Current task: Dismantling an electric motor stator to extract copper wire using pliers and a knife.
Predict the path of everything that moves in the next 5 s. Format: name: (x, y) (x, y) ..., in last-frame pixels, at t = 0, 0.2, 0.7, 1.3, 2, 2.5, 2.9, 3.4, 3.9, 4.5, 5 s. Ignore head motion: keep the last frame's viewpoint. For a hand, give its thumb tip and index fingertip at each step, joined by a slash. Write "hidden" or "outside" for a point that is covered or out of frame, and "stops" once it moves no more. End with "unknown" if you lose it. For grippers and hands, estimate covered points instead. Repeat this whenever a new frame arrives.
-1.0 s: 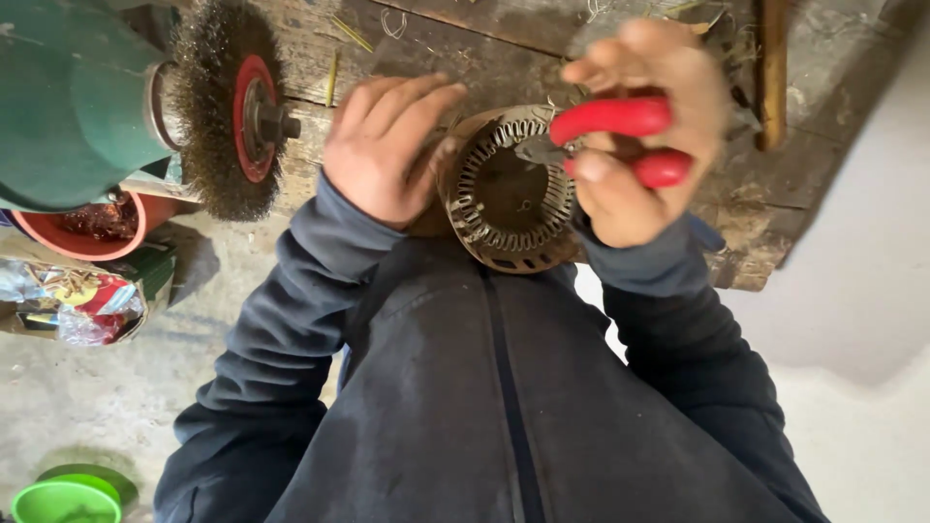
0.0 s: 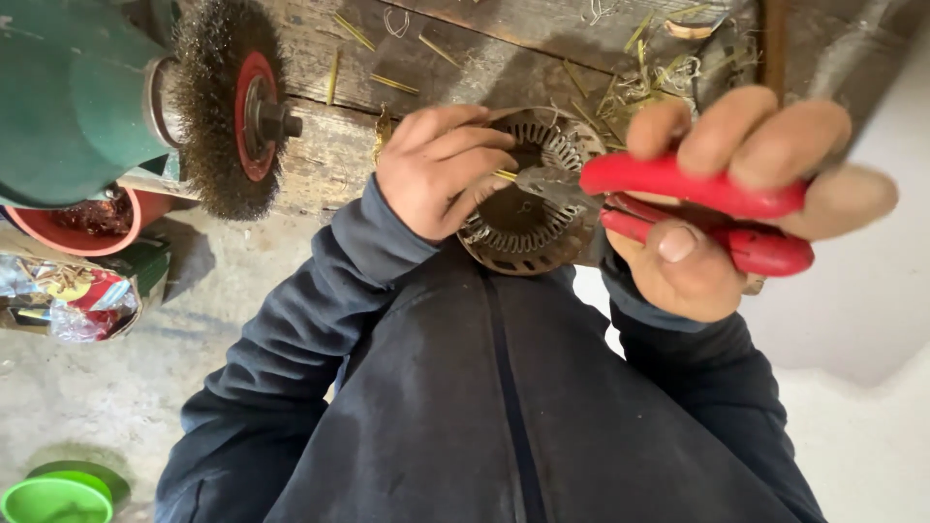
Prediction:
red-handled pliers: (661, 203) (623, 170) (524, 160) (689, 200) (569, 146) (699, 219) (664, 162) (641, 157) (651, 168) (680, 178) (649, 158)
round metal motor stator: (523, 192) (516, 191) (504, 195) (529, 191) (511, 191) (532, 189) (531, 190) (533, 187) (538, 187) (566, 205) (555, 214)
thin yellow insulation strip: (504, 174) (457, 139) (459, 50) stops
thin yellow insulation strip: hidden hidden hidden (508, 153) (434, 87) stops
thin yellow insulation strip: hidden hidden hidden hidden hidden (533, 191) (493, 155) (449, 116) stops
left hand: (496, 181)/(507, 146) (453, 148)/(460, 112) (473, 175)/(488, 131) (487, 167)/(490, 142) (446, 160)/(473, 122) (520, 200)/(532, 164) (481, 164)/(496, 102) (515, 189)/(542, 166) (513, 195)/(539, 175) (537, 194)/(550, 174) (549, 188)/(547, 167)
right hand: (643, 222)/(820, 200) (608, 187)/(700, 119) (510, 168)/(524, 123) (675, 216)/(849, 194) (553, 145)/(592, 97) (702, 252)/(887, 224) (661, 172)/(745, 94) (627, 163)/(666, 126) (638, 175)/(694, 127) (639, 174)/(702, 150) (621, 181)/(706, 70)

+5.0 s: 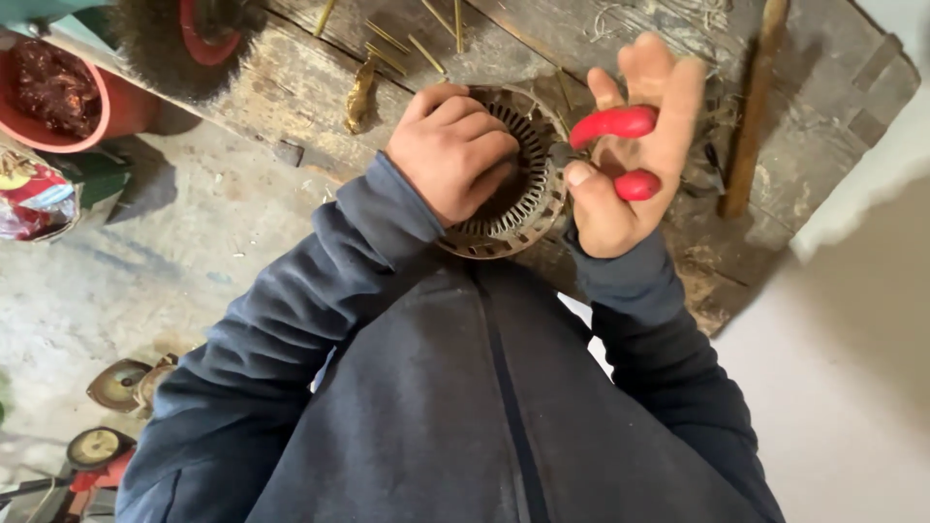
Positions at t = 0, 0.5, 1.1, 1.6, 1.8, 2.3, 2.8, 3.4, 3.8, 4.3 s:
red-handled pliers: (603, 153) (596, 167) (609, 149) (620, 154) (610, 145) (616, 148) (606, 164) (598, 182) (621, 160) (629, 161)
left hand: (506, 167)/(508, 144) (505, 168)/(511, 141) (588, 142)/(580, 90) (586, 140)/(577, 95) (591, 141)/(578, 84) (589, 137)/(580, 88) (586, 145)/(570, 93) (563, 157)/(560, 110) (562, 110)/(566, 90) (555, 116)/(551, 109)
right hand: (573, 172)/(671, 74) (576, 196)/(657, 95) (583, 177)/(682, 81) (592, 171)/(653, 112) (580, 171)/(669, 72) (570, 174)/(674, 80) (564, 191)/(650, 79) (552, 197)/(585, 149) (593, 175)/(635, 142) (592, 176)/(634, 145)

